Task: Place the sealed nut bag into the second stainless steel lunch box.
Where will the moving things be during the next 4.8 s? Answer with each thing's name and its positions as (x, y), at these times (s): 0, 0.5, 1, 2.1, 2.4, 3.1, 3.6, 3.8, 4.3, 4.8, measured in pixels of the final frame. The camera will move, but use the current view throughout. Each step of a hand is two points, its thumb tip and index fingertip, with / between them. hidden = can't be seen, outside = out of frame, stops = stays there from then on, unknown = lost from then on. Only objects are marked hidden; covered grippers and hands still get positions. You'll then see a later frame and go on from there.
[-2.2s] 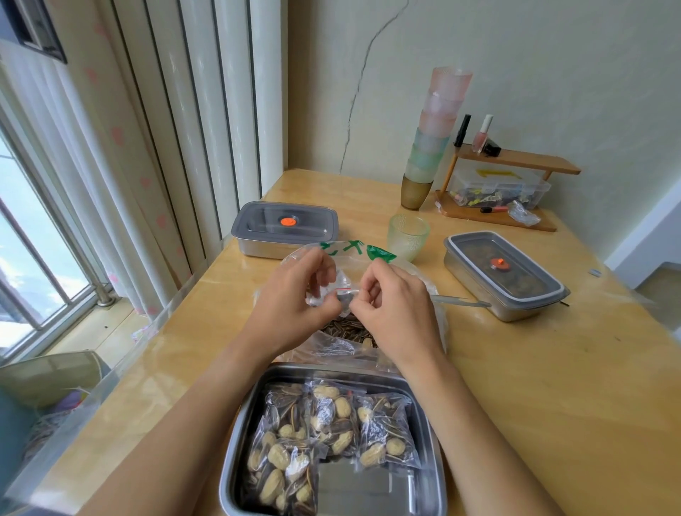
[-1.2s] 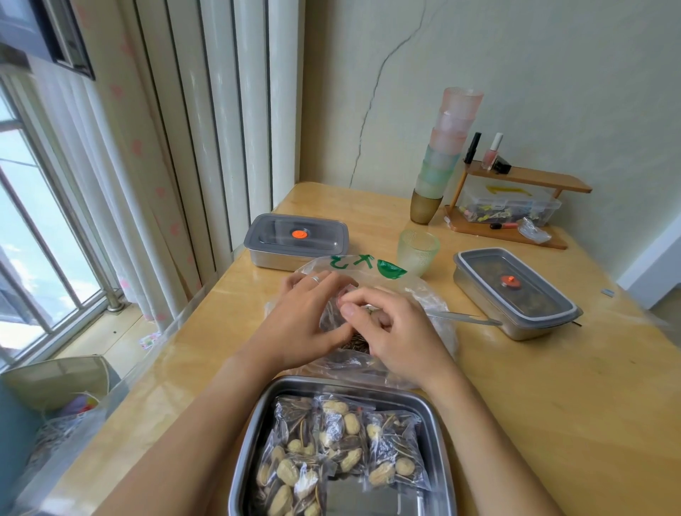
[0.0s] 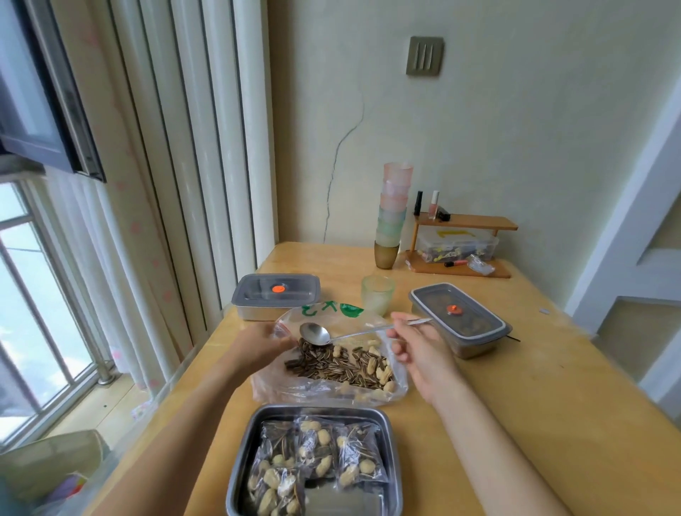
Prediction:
small clear zip bag: (280, 332) (285, 315) (306, 288) (319, 352) (329, 344) (310, 329) (304, 333) (310, 340) (316, 347) (324, 348)
long metal spoon: (364, 330) (390, 328) (388, 327) (393, 318) (383, 309) (335, 296) (384, 331) (398, 336) (402, 342) (401, 334)
left hand: (297, 340)/(294, 335) (295, 324)/(282, 335) (325, 294)/(305, 314) (327, 361)/(317, 343) (341, 358)/(325, 338) (333, 333)/(320, 322) (322, 335)/(311, 332) (329, 343)/(316, 338) (332, 352)/(319, 344) (339, 357)/(324, 348)
right hand: (395, 326)/(391, 322) (405, 273)/(403, 291) (391, 283)/(396, 301) (423, 284)/(409, 295) (410, 274)/(396, 287) (352, 290)/(339, 291) (415, 278)/(407, 304) (428, 293)/(417, 317) (413, 313)/(411, 327) (438, 294)/(423, 320)

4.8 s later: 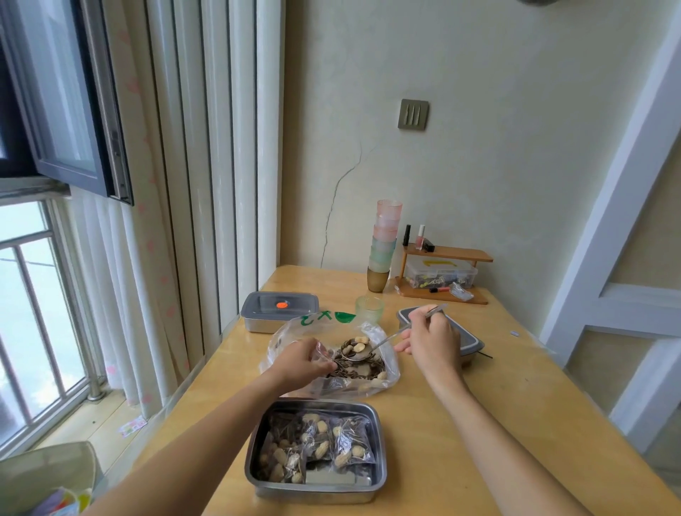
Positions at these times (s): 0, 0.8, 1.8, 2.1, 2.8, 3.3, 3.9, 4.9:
small clear zip bag: (322, 355) (322, 345) (304, 342) (309, 345) (317, 353) (327, 355) (328, 347) (316, 347)
long metal spoon: (388, 339) (358, 310) (377, 350) (393, 349) (389, 347) (387, 326) (357, 316) (368, 306)
left hand: (336, 363)/(322, 356) (339, 349)/(319, 351) (320, 338)/(301, 349) (322, 341)/(301, 354) (327, 354)/(312, 354) (334, 357)/(317, 356) (339, 349)/(321, 352) (327, 343)/(316, 343)
right hand: (419, 308)/(406, 330) (374, 301)/(366, 307) (406, 322)/(391, 350) (418, 317)/(407, 341) (412, 321)/(403, 339) (418, 301)/(406, 315) (371, 304)/(367, 310) (393, 294)/(383, 301)

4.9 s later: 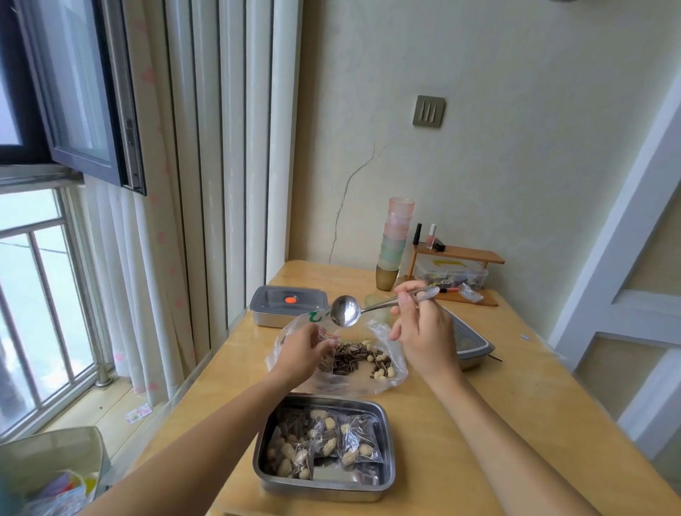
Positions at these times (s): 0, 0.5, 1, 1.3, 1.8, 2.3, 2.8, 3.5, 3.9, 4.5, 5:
long metal spoon: (381, 304) (408, 342) (406, 347) (399, 346) (404, 330) (362, 318) (362, 310) (380, 349) (376, 326) stops
left hand: (336, 340)/(325, 340) (327, 335)/(323, 339) (329, 338)/(322, 346) (329, 339)/(321, 347) (337, 344)/(324, 348) (337, 339)/(322, 349) (336, 339)/(324, 346) (344, 343)/(333, 338) (346, 350)/(342, 345) (343, 343)/(340, 335) (331, 331)/(340, 333)
right hand: (406, 293)/(396, 299) (433, 321)/(418, 342) (417, 327)/(411, 337) (417, 334)/(406, 343) (436, 317)/(421, 325) (372, 322)/(367, 324) (377, 317)/(370, 317) (415, 353)/(399, 370) (365, 342)/(358, 334) (344, 331)/(342, 337) (348, 323)/(343, 324)

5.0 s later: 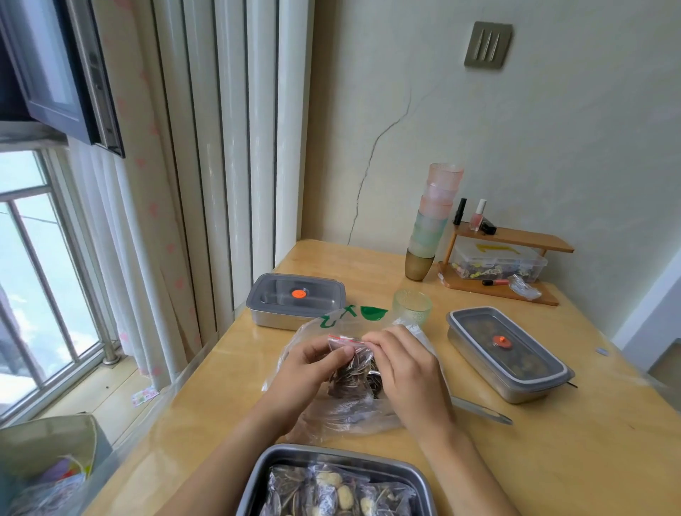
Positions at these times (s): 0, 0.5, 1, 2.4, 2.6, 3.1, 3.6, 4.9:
right hand: (374, 339)/(367, 339) (367, 349)/(366, 355) (369, 351)/(367, 358) (362, 356)/(360, 363) (360, 356)/(361, 363) (357, 355)/(359, 364) (362, 354)/(364, 362) (362, 352)/(363, 357)

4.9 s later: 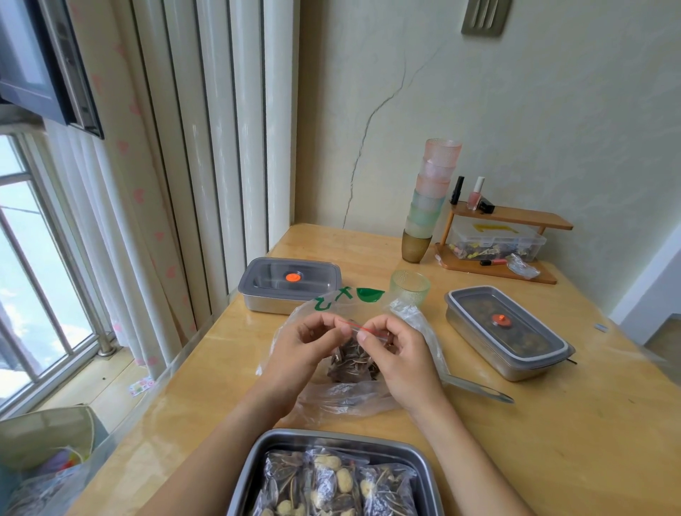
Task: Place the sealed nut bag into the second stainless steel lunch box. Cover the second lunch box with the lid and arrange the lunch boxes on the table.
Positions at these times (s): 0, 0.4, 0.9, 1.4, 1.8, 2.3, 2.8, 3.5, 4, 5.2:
small clear zip bag: (349, 356) (350, 359) (358, 351) (350, 348) (350, 351) (366, 393) outside outside outside hidden
stainless steel lunch box: (335, 490) (335, 490) (335, 490) (335, 490) (335, 490) (335, 490) (335, 490) (335, 490) (335, 490) outside
gray lid with orange valve: (504, 323) (504, 323) (504, 323) (504, 323) (504, 323) (504, 323) (504, 323) (504, 323) (505, 322) (341, 496)
left hand: (347, 329)/(349, 333) (349, 334)/(353, 336) (363, 360)/(349, 325) (350, 347)/(347, 324) (352, 347)/(351, 330) (348, 357)/(353, 385) outside/(339, 511) (326, 513)/(336, 455) (328, 515)/(335, 468) (267, 464)/(284, 422)
right hand: (359, 333)/(360, 339) (355, 339)/(359, 344) (380, 333)/(377, 334) (349, 361)/(355, 327) (356, 358)/(358, 335) (381, 397)/(375, 373) outside (390, 469)/(392, 470) (495, 362)/(511, 342) (411, 439)/(392, 448)

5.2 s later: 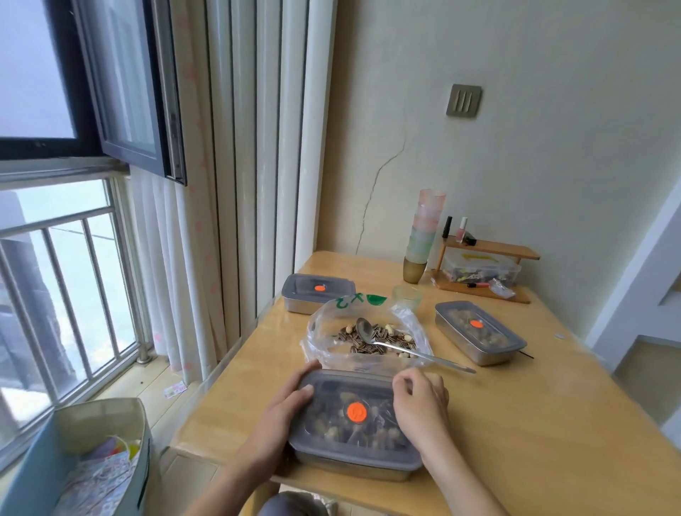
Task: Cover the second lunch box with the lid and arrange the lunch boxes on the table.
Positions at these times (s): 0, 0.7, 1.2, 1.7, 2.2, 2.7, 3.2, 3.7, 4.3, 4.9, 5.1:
stainless steel lunch box: (356, 432) (356, 433) (356, 433) (356, 433) (356, 433) (356, 433) (356, 433) (357, 432) (320, 302) (323, 281) (322, 280)
gray lid with orange valve: (356, 416) (355, 419) (355, 422) (357, 420) (355, 420) (348, 427) (356, 418) (357, 419) (320, 293) (323, 275) (323, 274)
left hand: (313, 386)/(322, 366) (331, 366)/(328, 382) (329, 367)/(326, 380) (352, 375)/(327, 379) (360, 377)/(327, 380) (345, 373)/(329, 381) (348, 414)/(337, 365) (333, 409)/(316, 391) (279, 283)/(292, 286) (291, 265)/(297, 274) (286, 266)/(289, 276)
right hand: (402, 382)/(389, 387) (389, 367)/(390, 380) (383, 366)/(391, 386) (380, 366)/(388, 372) (368, 393)/(381, 404) (364, 386)/(372, 408) (364, 401)/(370, 365) (392, 401)/(395, 404) (351, 285)/(354, 274) (342, 271)/(345, 266) (382, 265)/(380, 263)

